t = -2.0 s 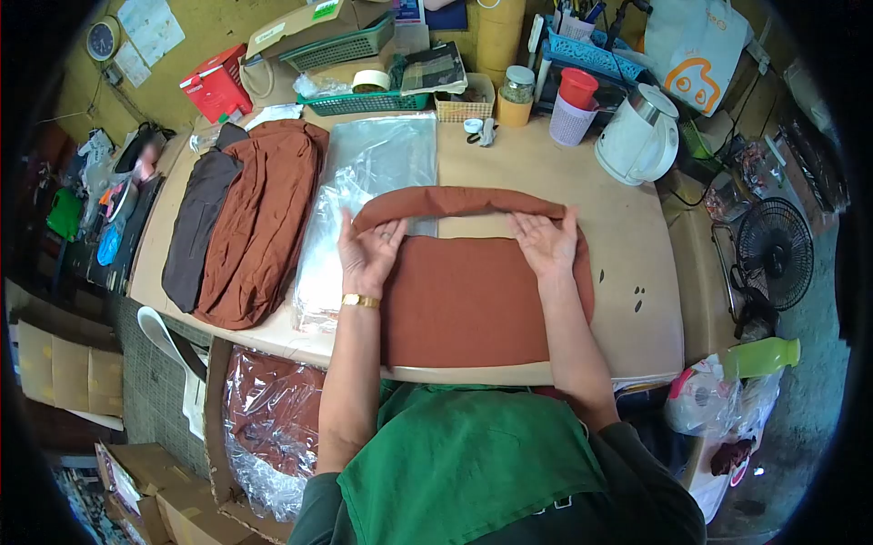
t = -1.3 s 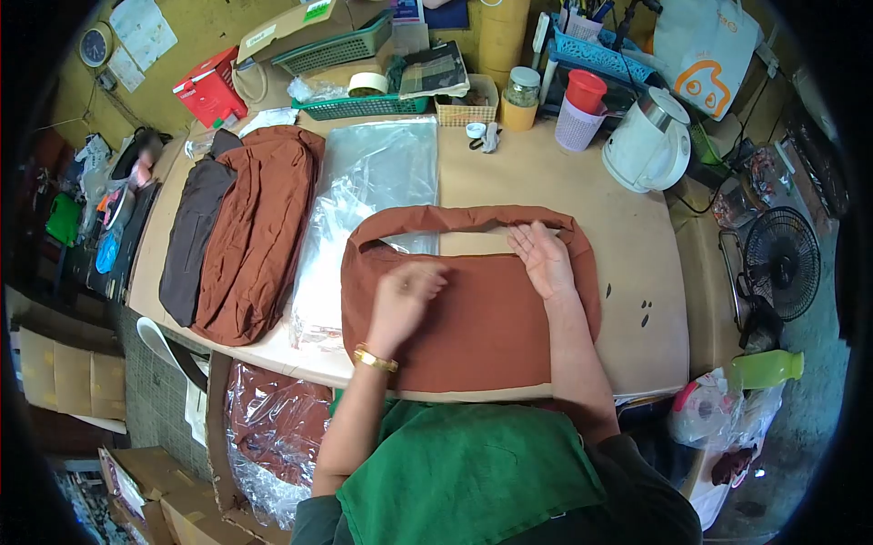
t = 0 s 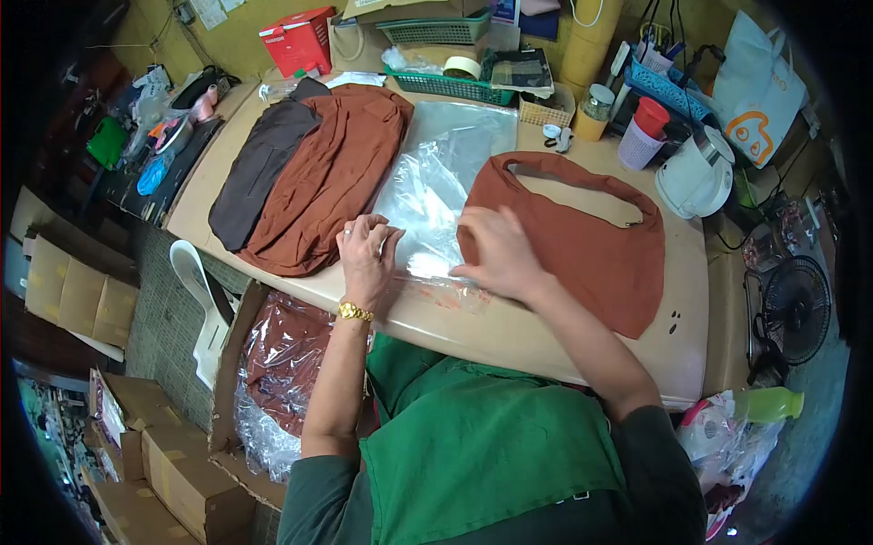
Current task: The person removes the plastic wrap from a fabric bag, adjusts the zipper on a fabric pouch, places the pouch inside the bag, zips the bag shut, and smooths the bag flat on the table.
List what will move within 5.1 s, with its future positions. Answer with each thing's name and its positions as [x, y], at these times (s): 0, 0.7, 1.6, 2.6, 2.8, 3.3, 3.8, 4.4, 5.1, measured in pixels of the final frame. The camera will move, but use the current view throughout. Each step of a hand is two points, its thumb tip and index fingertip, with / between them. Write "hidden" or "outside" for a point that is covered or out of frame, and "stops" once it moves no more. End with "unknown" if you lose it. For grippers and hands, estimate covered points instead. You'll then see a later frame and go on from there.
clear plastic bag: [434, 198] [434, 198] [434, 198] [434, 193] [430, 193] [431, 199] [430, 221] [399, 254] [175, 429]
left hand: [398, 235]/[393, 234] [441, 258]/[427, 218] [426, 250]/[418, 229] [404, 257]/[395, 257] [408, 270]/[403, 277] [409, 301]/[406, 310] [413, 333]/[409, 342] [346, 386]/[328, 399] [163, 464]/[162, 460]
right hand: [459, 269]/[462, 222] [441, 318]/[438, 308] [434, 292]/[439, 250] [413, 266]/[402, 238] [414, 267]/[407, 240] [420, 291]/[409, 254] [411, 303]/[404, 269] [390, 240]/[389, 226] [379, 289]/[385, 253]

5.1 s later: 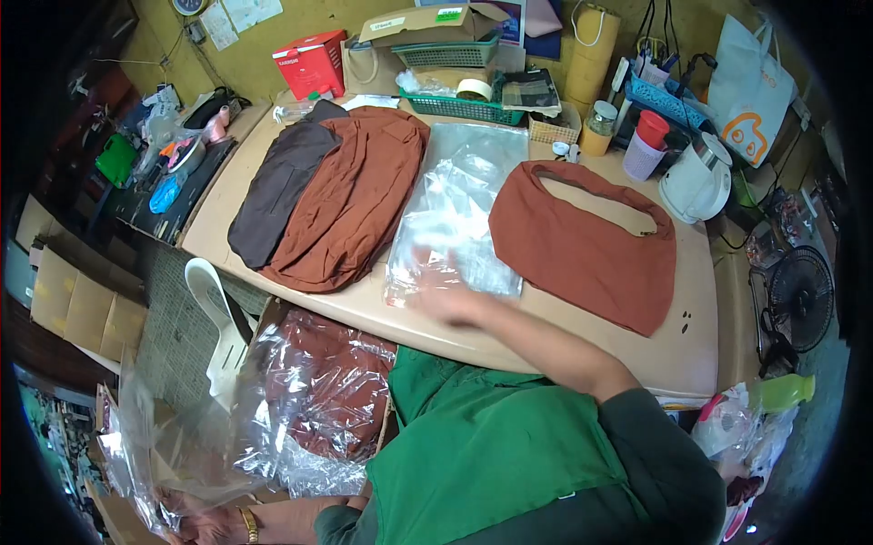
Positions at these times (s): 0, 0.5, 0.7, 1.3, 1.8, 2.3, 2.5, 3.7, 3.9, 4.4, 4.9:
clear plastic bag: [198, 443] [367, 349] [430, 308] [534, 296] [544, 310] [521, 318] [508, 310] [555, 335] [570, 332] [564, 309] [552, 316]
left hand: [184, 477]/[183, 474] [467, 351]/[466, 346] [543, 363]/[542, 360] [526, 340]/[512, 312] [544, 264]/[537, 251] [504, 305]/[485, 263] [488, 297]/[469, 250] [566, 348]/[556, 342] [544, 346]/[532, 344] [496, 251]/[508, 247] [475, 242]/[488, 240]
right hand: [407, 302]/[410, 268] [504, 305]/[502, 283] [535, 287]/[516, 302] [620, 281]/[620, 283] [625, 282]/[631, 282] [609, 300]/[614, 299] [590, 280]/[595, 276] [652, 251]/[646, 258] [700, 259]/[691, 266] [684, 260]/[672, 276] [649, 291]/[645, 308]

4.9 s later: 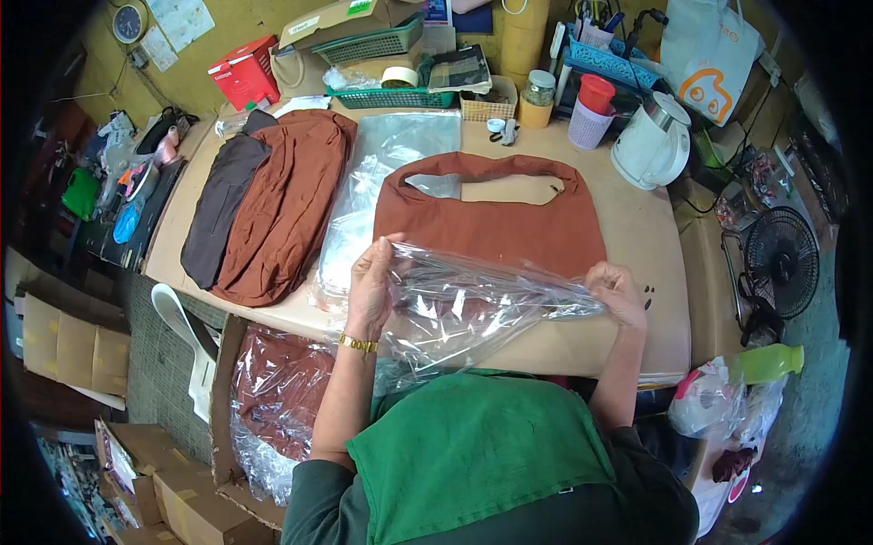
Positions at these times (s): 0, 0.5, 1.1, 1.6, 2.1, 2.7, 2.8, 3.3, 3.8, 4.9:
rust-brown fabric shoulder bag: [490, 240] [490, 240] [490, 240] [490, 240] [490, 240] [490, 240] [490, 240] [493, 251] [505, 254] [522, 250]
clear plastic bag: [477, 311] [454, 318] [486, 298] [438, 309] [464, 287] [472, 278] [447, 285] [363, 156] [397, 182] [445, 179]
left hand: [386, 242]/[402, 238] [321, 232]/[338, 249] [396, 268]/[406, 270] [321, 233]/[339, 236] [341, 252]/[372, 256] [354, 289]/[361, 286] [318, 255]/[337, 259] [285, 230]/[276, 200] [440, 255]/[409, 232] [500, 280]/[480, 236]
right hand: [594, 272]/[591, 291] [560, 318]/[563, 323] [602, 256]/[595, 266] [544, 331]/[550, 331] [576, 274]/[566, 278] [628, 244]/[606, 254] [585, 282]/[556, 291] [571, 190]/[561, 176] [557, 262]/[575, 234] [563, 269]/[564, 253]

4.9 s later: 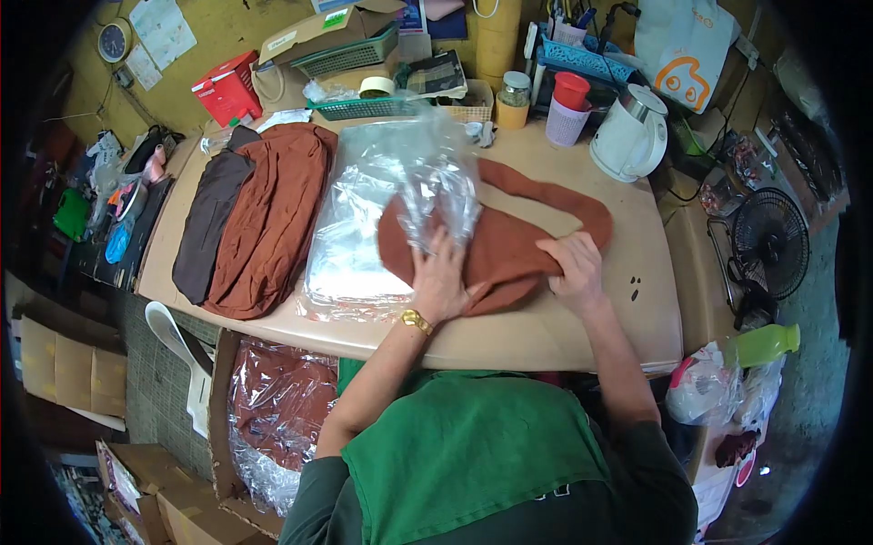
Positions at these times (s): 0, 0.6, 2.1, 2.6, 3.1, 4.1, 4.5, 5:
rust-brown fabric shoulder bag: [502, 249] [523, 288] [474, 271] [401, 262] [493, 228] [549, 260] [543, 256] [492, 253]
clear plastic bag: [423, 184] [389, 212] [402, 227] [430, 270] [525, 229] [552, 260] [549, 260] [498, 267]
left hand: [483, 280]/[460, 238] [377, 290]/[330, 245] [371, 283]/[385, 237] [544, 345]/[603, 308] [532, 341]/[607, 295] [472, 383]/[494, 350] [480, 304]/[466, 271] [400, 278]/[404, 270]
right hand: [544, 265]/[542, 248] [493, 258]/[495, 245] [478, 229]/[474, 222] [418, 203]/[418, 193] [518, 172]/[514, 151] [520, 257]/[514, 212] [466, 291]/[451, 254] [415, 311]/[394, 290]

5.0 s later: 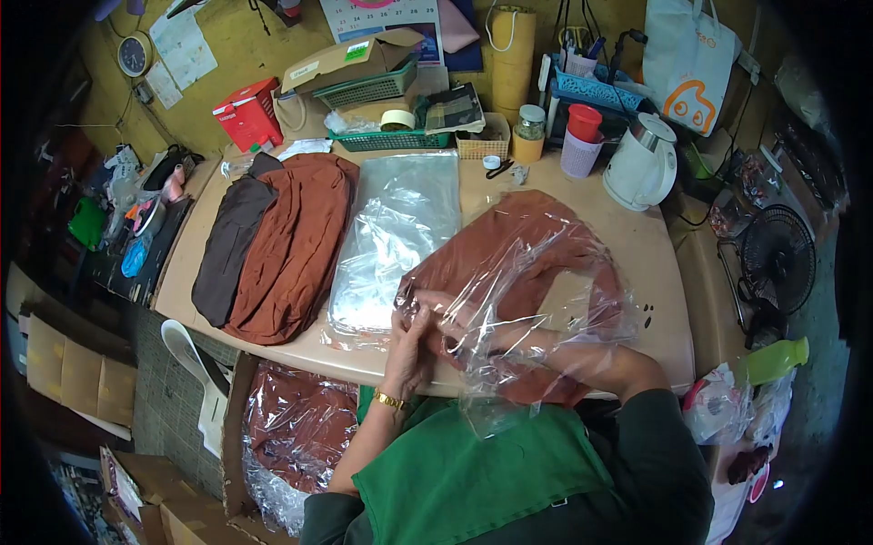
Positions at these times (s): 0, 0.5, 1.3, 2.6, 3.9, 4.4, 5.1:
rust-brown fabric shoulder bag: [511, 286] [510, 291] [505, 287] [410, 290] [416, 305] [421, 305] [427, 303]
clear plastic bag: [518, 300] [530, 290] [515, 289] [439, 280] [459, 301] [476, 298] [532, 300]
left hand: [424, 311]/[427, 303] [441, 346]/[402, 312] [428, 307]/[398, 277] [348, 357]/[347, 347] [411, 319]/[389, 288] stops
right hand: [439, 342]/[418, 322] [472, 264]/[474, 223] [475, 342]/[450, 308] [467, 289]/[457, 286] [523, 247]/[505, 246] [546, 253]/[532, 258] [495, 333]/[490, 315]

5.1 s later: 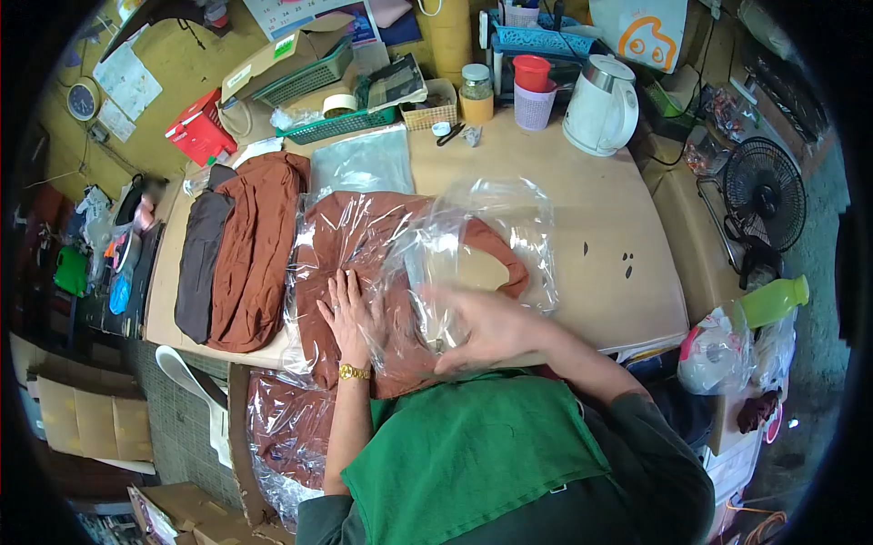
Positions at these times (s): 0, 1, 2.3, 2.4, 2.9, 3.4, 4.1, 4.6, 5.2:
rust-brown fabric shoulder bag: [385, 290] [385, 290] [383, 233] [397, 252] [391, 212] [395, 274] [395, 274] [395, 274] [404, 283]
clear plastic bag: [426, 283] [426, 283] [419, 212] [434, 239] [431, 203] [465, 271] stops
left hand: [378, 300]/[348, 272] [407, 295]/[376, 265] [295, 296]/[265, 266] [343, 323]/[345, 308] [295, 267]/[298, 258] [492, 280]/[483, 241] [543, 285]/[520, 222] [581, 263]/[583, 251] [352, 195]/[329, 203]
right hand: [446, 307]/[440, 289] [579, 204]/[603, 192] [617, 24]/[628, 35] [597, 182]/[603, 176] [612, 145]/[603, 139] [561, 229]/[564, 210] [592, 220]/[596, 220] [469, 222]/[464, 217] [396, 302]/[373, 268]

